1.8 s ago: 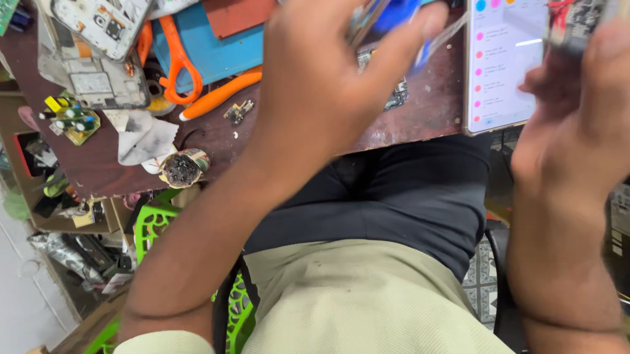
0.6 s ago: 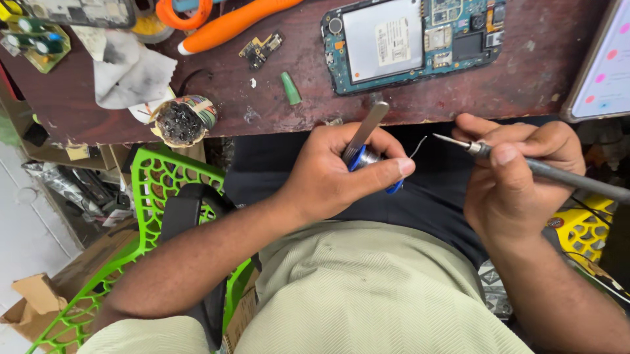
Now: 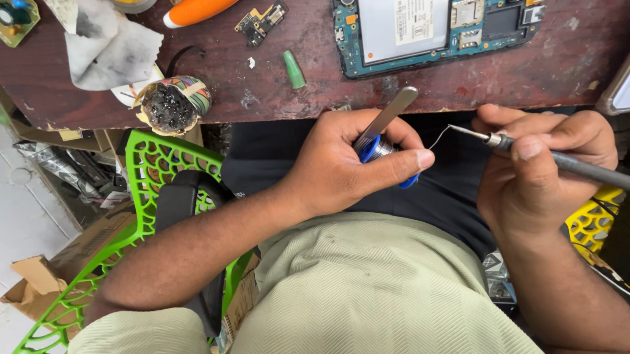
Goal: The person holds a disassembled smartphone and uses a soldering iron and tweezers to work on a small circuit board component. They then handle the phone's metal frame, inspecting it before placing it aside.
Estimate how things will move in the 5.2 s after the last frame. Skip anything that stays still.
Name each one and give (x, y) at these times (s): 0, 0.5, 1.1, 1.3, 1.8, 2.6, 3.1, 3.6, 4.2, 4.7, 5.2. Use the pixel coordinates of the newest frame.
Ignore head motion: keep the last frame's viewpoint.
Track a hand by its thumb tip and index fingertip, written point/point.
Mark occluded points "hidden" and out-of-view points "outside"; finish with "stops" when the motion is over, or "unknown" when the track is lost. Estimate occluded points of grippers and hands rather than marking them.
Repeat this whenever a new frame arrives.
blue spool of solder wire: (386, 157) (387, 159) (388, 164) (355, 157) (280, 9) (276, 9) stops
metal tweezers: (382, 122) (386, 121) (386, 115) (383, 113) (358, 105) (281, 78) (358, 42) (409, 151) (433, 143) (428, 143) (411, 143)
soldering iron with dark handle: (561, 160) (559, 162) (560, 164) (565, 172) (595, 188) (586, 183) (581, 178) (566, 174) (566, 169) (566, 170) (560, 164)
left hand: (424, 161)/(418, 161) (424, 162)/(416, 162) (429, 171)/(419, 165) (395, 170)/(370, 142) (320, 41)/outside (388, 112)/(361, 77) (459, 78)/(426, 35) (491, 112)/(460, 92) (498, 98)/(480, 73) (493, 98)/(473, 78) (487, 103)/(462, 80)
right hand: (525, 137)/(545, 145) (525, 138)/(543, 149) (528, 138)/(548, 152) (537, 145)/(562, 149) (564, 151)/(593, 162) (545, 131)/(584, 147) (538, 130)/(582, 145) (516, 132)/(560, 134) (513, 130)/(569, 134) (510, 130)/(560, 131) (506, 128)/(550, 125)

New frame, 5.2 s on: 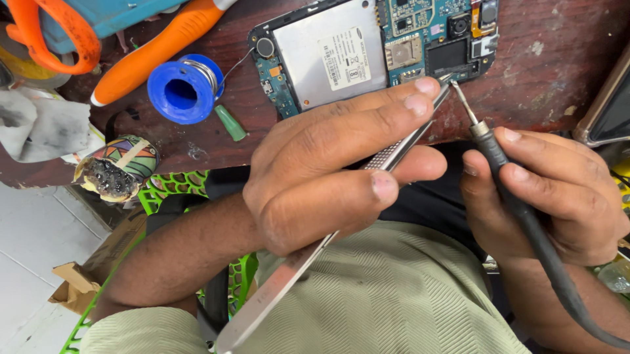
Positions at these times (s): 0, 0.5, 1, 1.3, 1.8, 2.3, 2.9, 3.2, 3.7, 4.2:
metal tweezers: (333, 228) (331, 226) (329, 225) (329, 224) (330, 221) (311, 196) (309, 196) (311, 199) (316, 200) (312, 204)
left hand: (422, 166)/(370, 173) (426, 167)/(368, 173) (428, 168)/(367, 172) (435, 170)/(371, 170) (445, 160)/(373, 162) (432, 152)/(360, 148) (429, 148)/(363, 146) (434, 146)/(364, 146) (439, 147)/(366, 143) (429, 145)/(360, 144)
right hand: (470, 161)/(510, 166) (477, 160)/(528, 168) (474, 158)/(522, 168) (482, 160)/(535, 170) (478, 159)/(525, 167) stops

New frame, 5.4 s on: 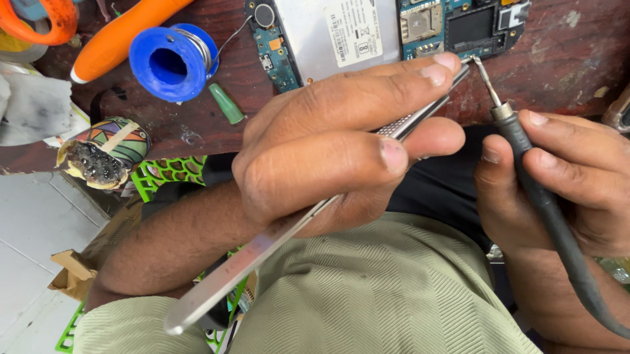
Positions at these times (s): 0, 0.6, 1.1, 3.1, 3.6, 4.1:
metal tweezers: (317, 205) (321, 203) (314, 199) (287, 223) (272, 172) (301, 221)
left hand: (437, 131)/(372, 135) (442, 129)/(375, 133) (434, 128)/(369, 132) (364, 205)/(302, 206) (357, 138)/(282, 142) (385, 176)/(333, 196)

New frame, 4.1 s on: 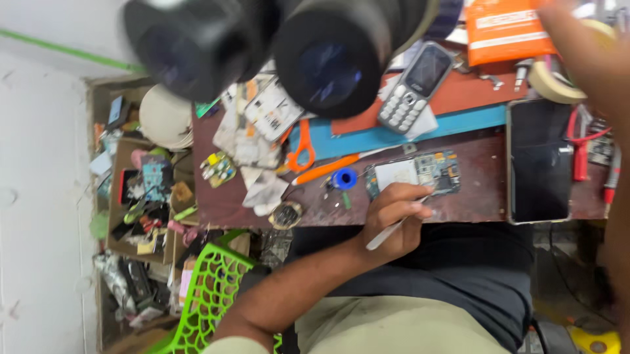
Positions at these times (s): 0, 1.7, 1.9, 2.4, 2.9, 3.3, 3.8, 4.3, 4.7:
disassembled smartphone with exposed circuit board: (413, 176) (413, 176) (413, 176) (413, 176) (425, 174) (434, 193) (427, 213) (432, 234) (423, 239)
left hand: (430, 208)/(413, 205) (231, 145)/(225, 135) (324, 254)/(317, 246) (383, 275)/(375, 266) (432, 215)/(422, 164) (432, 235)/(433, 179) (424, 246)/(425, 186) (416, 256)/(398, 217) (393, 245)/(395, 232)
right hand: (533, 18)/outside (374, 255)/(377, 245) (374, 276)/(379, 264) (381, 250)/(380, 242) (388, 311)/(383, 282) (407, 275)/(417, 266) (434, 257)/(420, 239) (449, 245)/(434, 235) (442, 246)/(427, 232)

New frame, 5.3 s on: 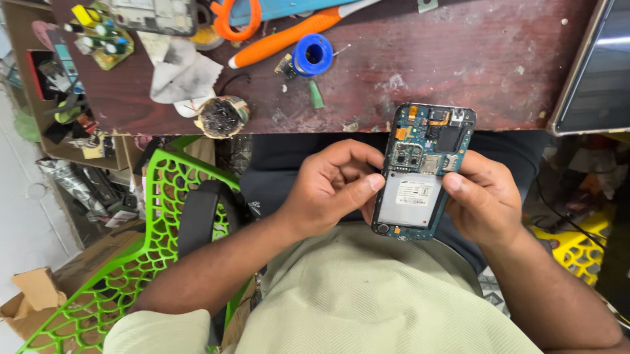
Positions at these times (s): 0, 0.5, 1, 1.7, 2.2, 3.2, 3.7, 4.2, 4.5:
right hand: (454, 180)/(428, 156) (440, 201)/(424, 167) (460, 199)/(433, 168) (458, 195)/(436, 168) (460, 192)/(431, 166) (459, 195)/(430, 168) (454, 193)/(430, 164) (476, 156)/(437, 155) (471, 154)/(438, 158)

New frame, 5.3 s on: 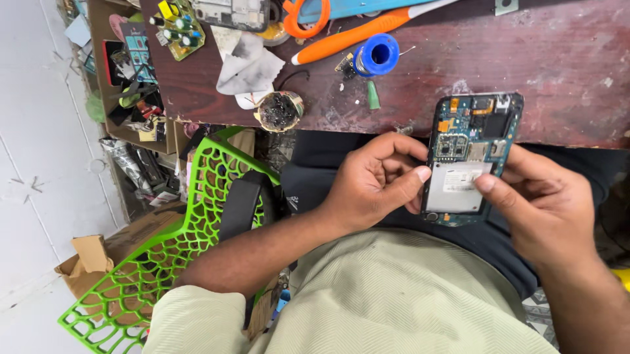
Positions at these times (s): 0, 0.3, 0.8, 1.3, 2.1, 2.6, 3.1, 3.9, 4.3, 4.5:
disassembled smartphone with exposed circuit board: (470, 158) (474, 156) (479, 154) (476, 152) (482, 151) (517, 125) (507, 123) (519, 117) (557, 89) (569, 75)
white and silver phone frame: hidden hidden hidden hidden hidden hidden outside (346, 34) (393, 57) (448, 79)
left hand: (421, 175)/(426, 159) (431, 183)/(434, 167) (437, 193)/(438, 176) (434, 190)/(436, 176) (434, 188)/(437, 167) (262, 6)/outside (243, 31)/outside (303, 98)/(227, 56) (325, 128)/(253, 91) (358, 155)/(294, 112)
right hand: (481, 183)/(478, 145) (490, 179)/(487, 140) (492, 178)/(490, 142) (487, 177)/(487, 139) (491, 175)/(494, 138) (513, 148)/(530, 109) (514, 148)/(572, 91) (538, 150)/(579, 111) (534, 177)/(616, 108) (511, 164)/(608, 95)

